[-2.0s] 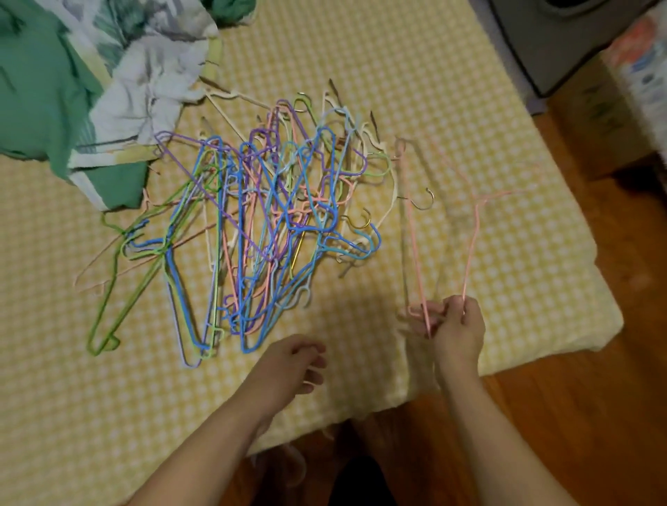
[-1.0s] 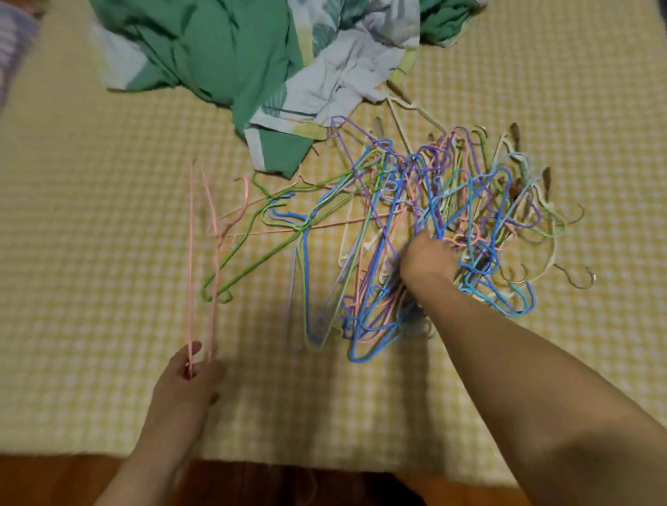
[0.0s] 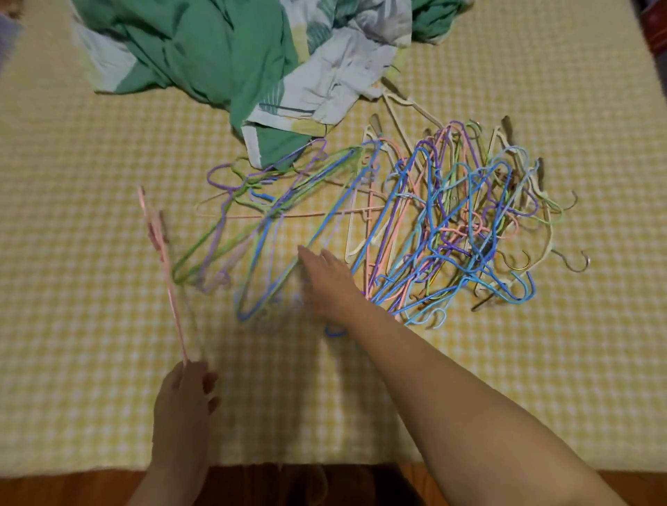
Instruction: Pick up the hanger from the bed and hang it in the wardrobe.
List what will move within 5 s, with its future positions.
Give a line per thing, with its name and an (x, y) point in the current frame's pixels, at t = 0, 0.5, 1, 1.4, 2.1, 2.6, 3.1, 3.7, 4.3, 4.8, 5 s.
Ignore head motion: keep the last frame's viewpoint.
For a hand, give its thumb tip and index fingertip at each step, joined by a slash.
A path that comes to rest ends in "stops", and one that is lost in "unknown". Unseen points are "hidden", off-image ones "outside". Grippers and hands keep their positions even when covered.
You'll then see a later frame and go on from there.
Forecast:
pink plastic hanger: (167, 276) (221, 268) (222, 273) (240, 262) (225, 259) (320, 279) (302, 340) hidden hidden hidden hidden
pink plastic hanger: (373, 224) (373, 224) (373, 224) (496, 223) hidden hidden hidden hidden hidden hidden hidden
light green hanger: (297, 230) (278, 252) (278, 252) (278, 252) (278, 252) (278, 252) (278, 252) (278, 252) hidden hidden hidden
blue plastic hanger: (297, 224) (286, 249) (286, 249) (286, 249) (286, 249) (286, 249) (286, 249) (286, 249) hidden hidden hidden
green plastic hanger: (255, 214) (241, 218) (241, 218) (241, 218) (241, 218) (241, 218) (241, 218) (241, 218) hidden hidden hidden
tangled bunch of hangers: (453, 230) (475, 231) (482, 226) (466, 219) (466, 219) (466, 219) (466, 219) (466, 219) (466, 219) hidden hidden
left hand: (198, 364)/(210, 364) (239, 355)/(252, 356) (235, 363)/(249, 360) (261, 378)/(267, 386) (271, 401)/(286, 401) (322, 395)/(336, 412) (311, 447)/(325, 434) unknown
right hand: (307, 291)/(302, 250) (430, 305)/(446, 271) (437, 295)/(438, 289) (447, 317)/(436, 300) (596, 309)/(580, 288) outside outside outside unknown

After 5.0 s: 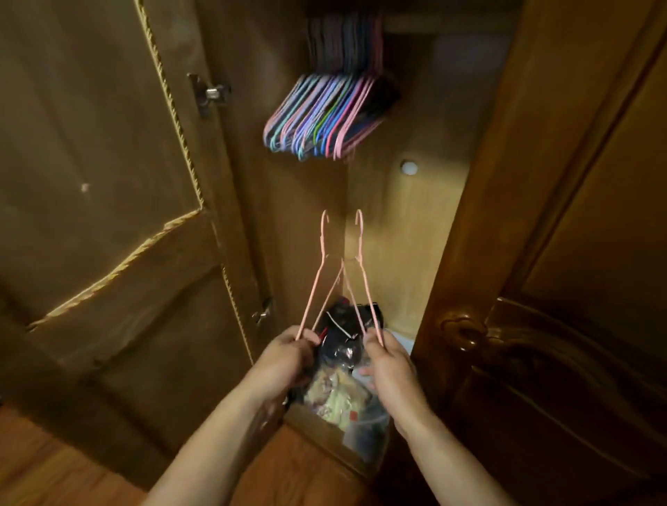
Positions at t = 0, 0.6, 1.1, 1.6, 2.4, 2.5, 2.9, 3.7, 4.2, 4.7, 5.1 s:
pink plastic hanger: (321, 287) (319, 195) (326, 212) (365, 85) (340, 89) (338, 82) (338, 82) hidden hidden hidden hidden
pink plastic hanger: (362, 290) (400, 159) (361, 179) (381, 103) (355, 68) (359, 64) (336, 81) hidden hidden hidden hidden
left hand: (305, 353)/(322, 344) (311, 242)/(324, 240) (310, 255)/(325, 251) (366, 107)/(377, 104) (331, 103)/(330, 118) (316, 104)/(317, 115) (274, 112)/(280, 120) (67, 306)/(84, 313) unknown
right hand: (367, 329)/(359, 330) (399, 192)/(385, 206) (372, 203)/(363, 219) (395, 145)/(382, 169) (381, 95)/(379, 112) (378, 92)/(378, 108) (345, 105)/(355, 122) (91, 265)/(81, 272) unknown

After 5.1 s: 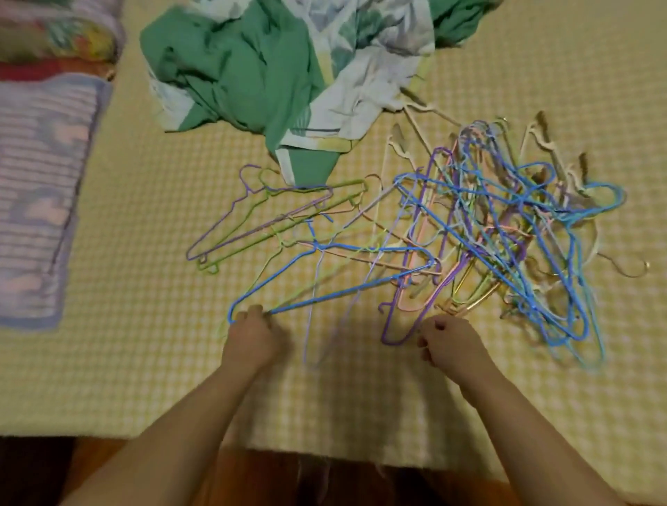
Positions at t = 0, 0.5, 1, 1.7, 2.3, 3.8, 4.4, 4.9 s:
light green hanger: (307, 271) (310, 272) (303, 311) (273, 281) (314, 324) (225, 277) (168, 311) (274, 362)
blue plastic hanger: (328, 273) (336, 271) (334, 289) (343, 325) (343, 325) (343, 325) (364, 309) outside
peach plastic hanger: (370, 240) (370, 240) (370, 240) (361, 258) (354, 272) (351, 261) stops
green plastic hanger: (278, 217) (278, 217) (278, 217) (278, 217) (291, 272) (261, 269) stops
left hand: (273, 323)/(264, 317) (280, 312)/(282, 307) (276, 380)/(289, 357) (186, 359)/(192, 325) (259, 314)/(263, 312) (187, 333)/(218, 327) (162, 366)/(184, 353) (232, 431)/(274, 408)
right hand: (423, 328)/(412, 340) (385, 339)/(374, 349) (301, 298)/(306, 292) (276, 173)/(252, 198) (336, 203)/(308, 233) (344, 298)/(348, 318) (356, 398)/(350, 409) outside

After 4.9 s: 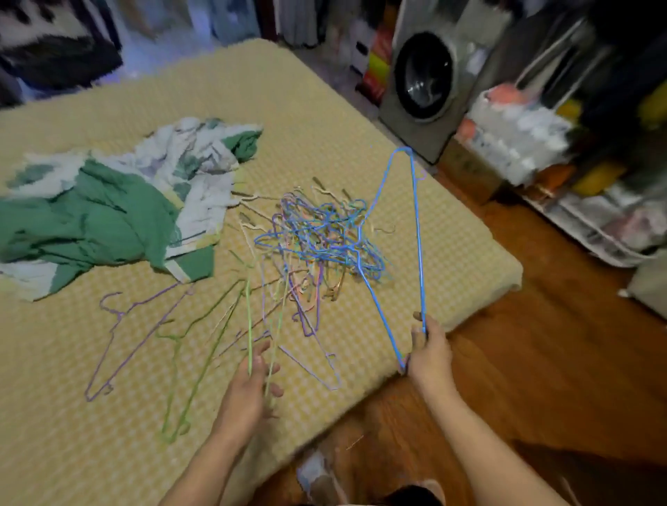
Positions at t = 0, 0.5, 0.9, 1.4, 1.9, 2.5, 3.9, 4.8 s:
light green hanger: (263, 323) (570, 467) outside hidden hidden hidden hidden hidden
blue plastic hanger: (394, 256) outside outside hidden hidden hidden hidden hidden
left hand: (263, 352)/(275, 338) outside outside unknown
right hand: (413, 326)/(408, 312) outside outside unknown

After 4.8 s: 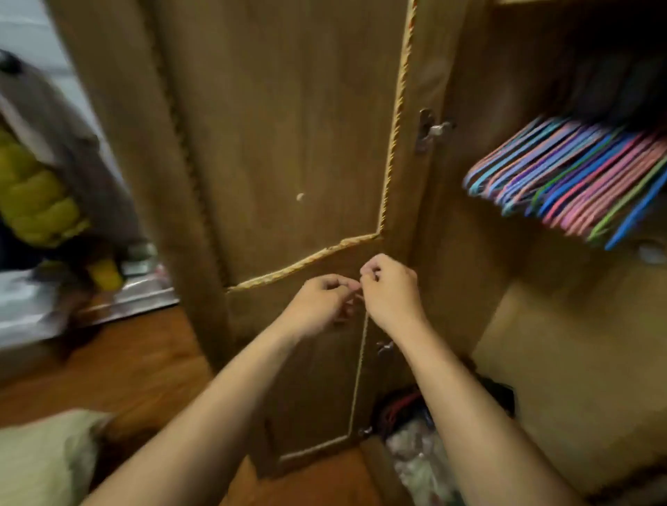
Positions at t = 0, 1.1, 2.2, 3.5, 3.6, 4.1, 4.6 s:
right hand: (372, 272)/(364, 277) outside outside outside outside outside outside

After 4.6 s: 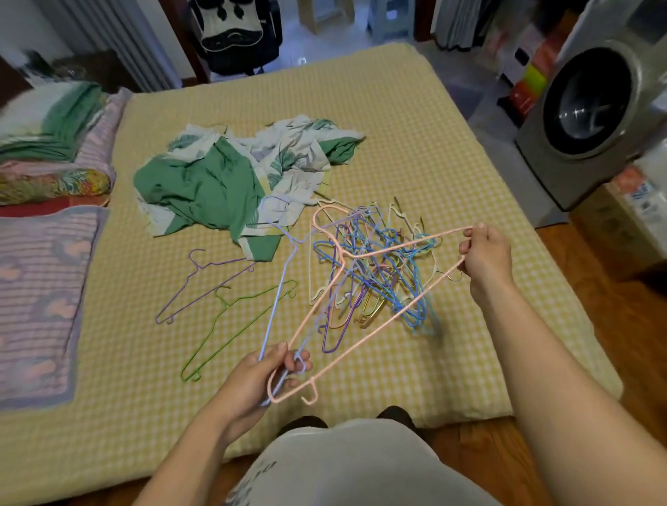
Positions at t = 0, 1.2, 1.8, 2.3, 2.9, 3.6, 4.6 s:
pale lavender-blue hanger: (294, 303) outside hidden hidden hidden hidden hidden
peach plastic hanger: (365, 297) outside hidden hidden hidden hidden hidden
left hand: (286, 344)/(292, 368) outside unknown
right hand: (481, 224)/(464, 232) outside unknown

